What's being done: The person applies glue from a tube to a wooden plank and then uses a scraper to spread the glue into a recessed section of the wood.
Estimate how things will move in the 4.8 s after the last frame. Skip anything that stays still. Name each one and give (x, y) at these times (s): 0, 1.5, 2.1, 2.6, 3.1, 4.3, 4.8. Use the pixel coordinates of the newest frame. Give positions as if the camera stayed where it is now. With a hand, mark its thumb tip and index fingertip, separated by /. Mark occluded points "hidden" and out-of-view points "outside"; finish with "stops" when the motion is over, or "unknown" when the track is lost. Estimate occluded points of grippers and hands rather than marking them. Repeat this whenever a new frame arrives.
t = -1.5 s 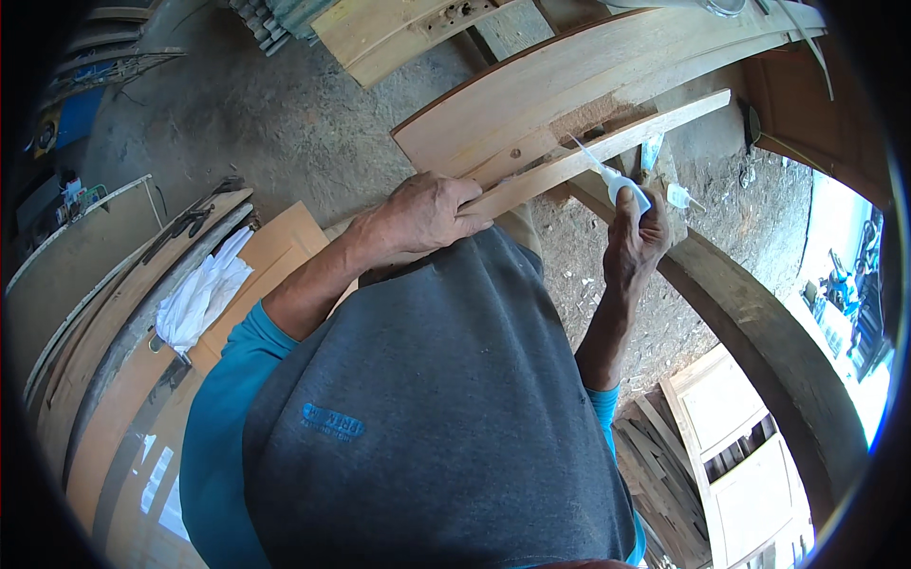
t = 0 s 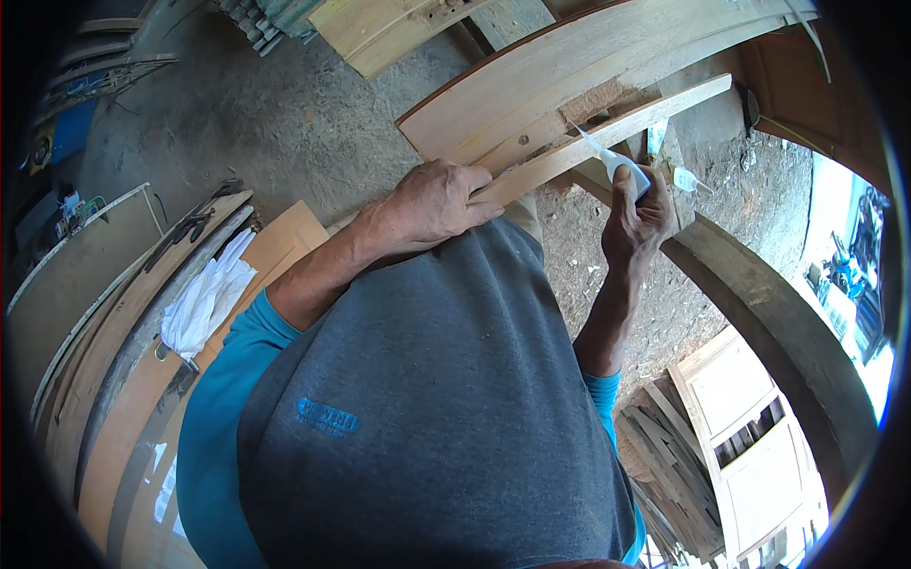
small white glue bottle with nozzle: (625, 172) (638, 168) (639, 147) (616, 140) (611, 140) (632, 141) (623, 140)
long narrow wooden strip: (595, 141) (611, 134) (611, 125) (615, 119) (618, 121) (609, 127) (611, 126)
left hand: (498, 210)/(473, 198) (488, 218)/(473, 193) (478, 202)/(457, 182) (479, 201)/(458, 185) stops
right hand: (622, 165)/(623, 164) (634, 160)/(629, 164) (637, 144)/(628, 143) (613, 137)/(609, 134) (607, 136)/(606, 135) (628, 139)/(626, 130) (616, 137)/(618, 135)

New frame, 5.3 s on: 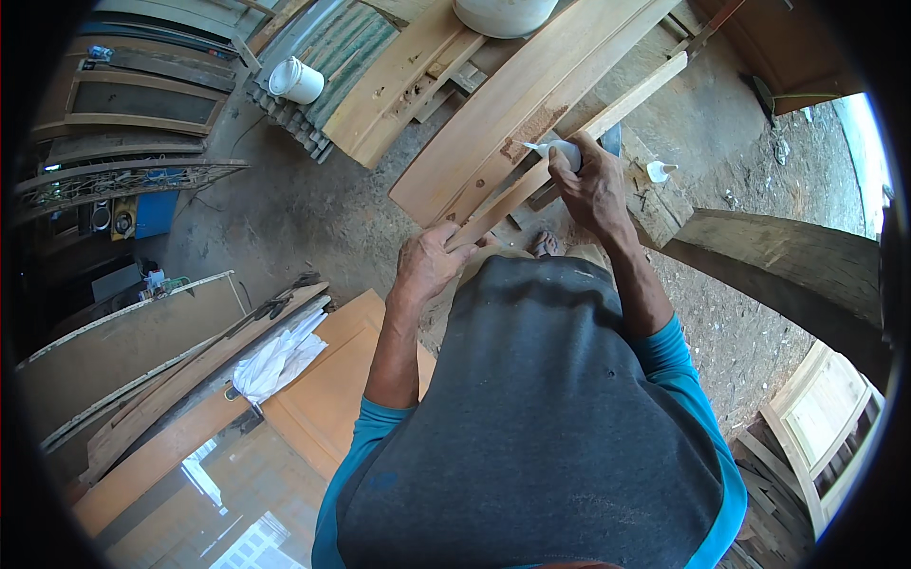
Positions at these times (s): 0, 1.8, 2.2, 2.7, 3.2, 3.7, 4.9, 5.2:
small white glue bottle with nozzle: (564, 154) (574, 143) (588, 135) (583, 136) (592, 126) (588, 129) (587, 129) (580, 132)
right hand: (552, 153)/(561, 151) (564, 141)/(572, 142) (578, 132)/(584, 133) (573, 134)/(579, 136) (581, 123)/(587, 126) (579, 126)/(583, 126) (577, 126)/(582, 128) (569, 128)/(576, 132)

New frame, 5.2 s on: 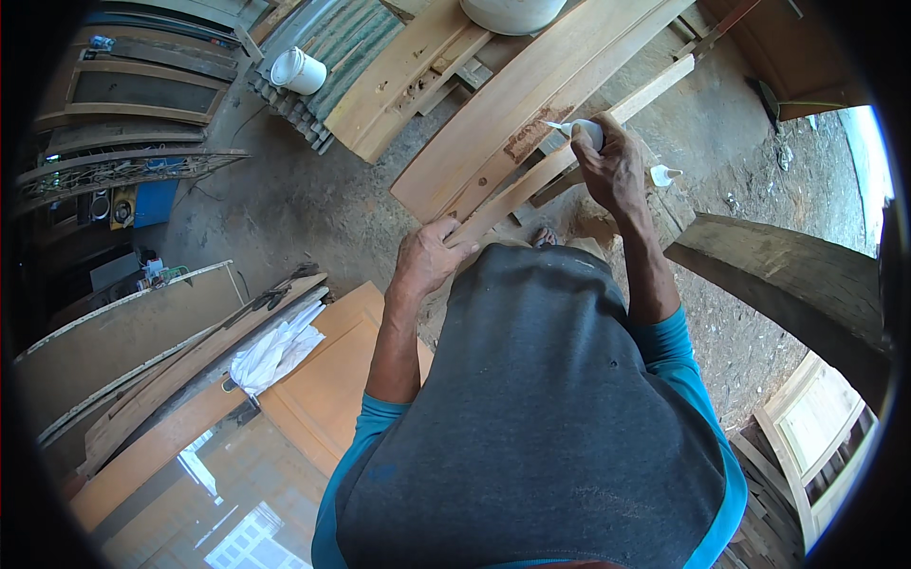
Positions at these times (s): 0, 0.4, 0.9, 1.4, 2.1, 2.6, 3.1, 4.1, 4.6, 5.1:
small white glue bottle with nozzle: (585, 134) (581, 136) (600, 129) (592, 130) (575, 155) (570, 164) (565, 161) (562, 159) (563, 166) (554, 163)
right hand: (574, 129)/(580, 133) (570, 130)/(577, 137) (587, 126)/(592, 131) (581, 127)/(587, 131) (562, 153)/(570, 153) (558, 161)/(566, 162) (556, 158)/(564, 163) (551, 157)/(561, 161) (549, 164)/(559, 164) (542, 162)/(553, 162)

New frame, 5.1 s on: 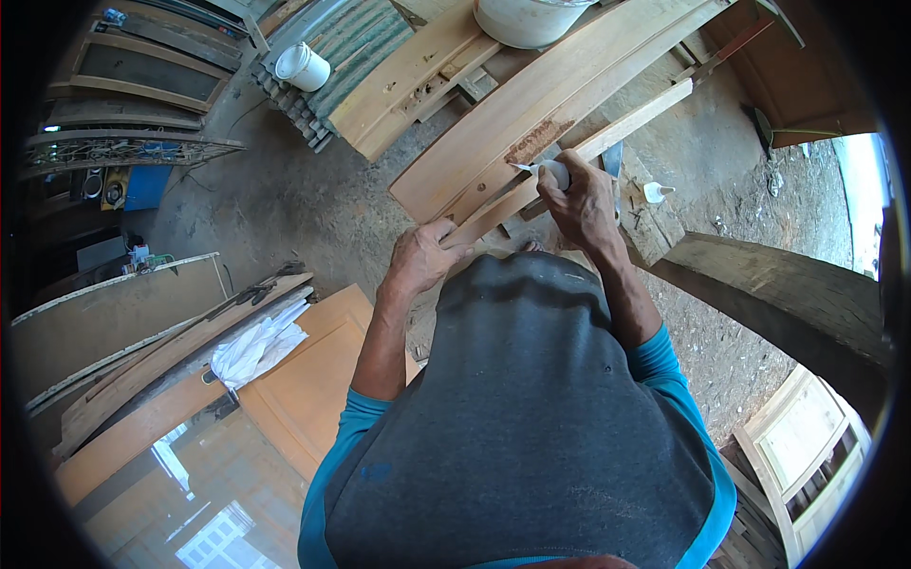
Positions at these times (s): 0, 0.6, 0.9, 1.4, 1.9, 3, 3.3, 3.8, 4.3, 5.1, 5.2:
small white glue bottle with nozzle: (552, 174) (563, 175) (575, 167) (578, 173) (569, 180) (578, 165) (580, 164) (570, 169) (566, 170) stops
right hand: (541, 172)/(551, 173) (557, 172)/(562, 171) (568, 163)/(561, 161) (566, 172)/(567, 170) (557, 175)/(562, 172) (564, 164)/(573, 158) (567, 162)/(576, 156) (557, 167)/(566, 158) (553, 169)/(561, 159) stops

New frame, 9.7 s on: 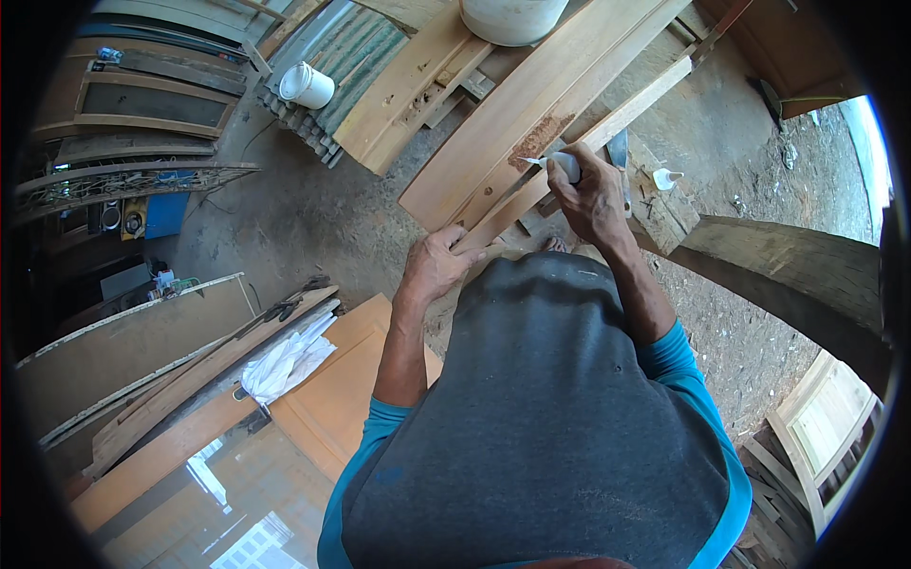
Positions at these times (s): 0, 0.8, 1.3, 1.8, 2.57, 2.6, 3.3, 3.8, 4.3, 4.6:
small white glue bottle with nozzle: (562, 166) (581, 153) (575, 150) (571, 151) (576, 153) (575, 154) (570, 152) (566, 155) stops
right hand: (550, 165)/(558, 160) (568, 150)/(576, 147) (563, 149)/(573, 147) (559, 150)/(568, 147) (564, 149)/(572, 149) (562, 149)/(571, 149) (557, 151)/(566, 147) stops

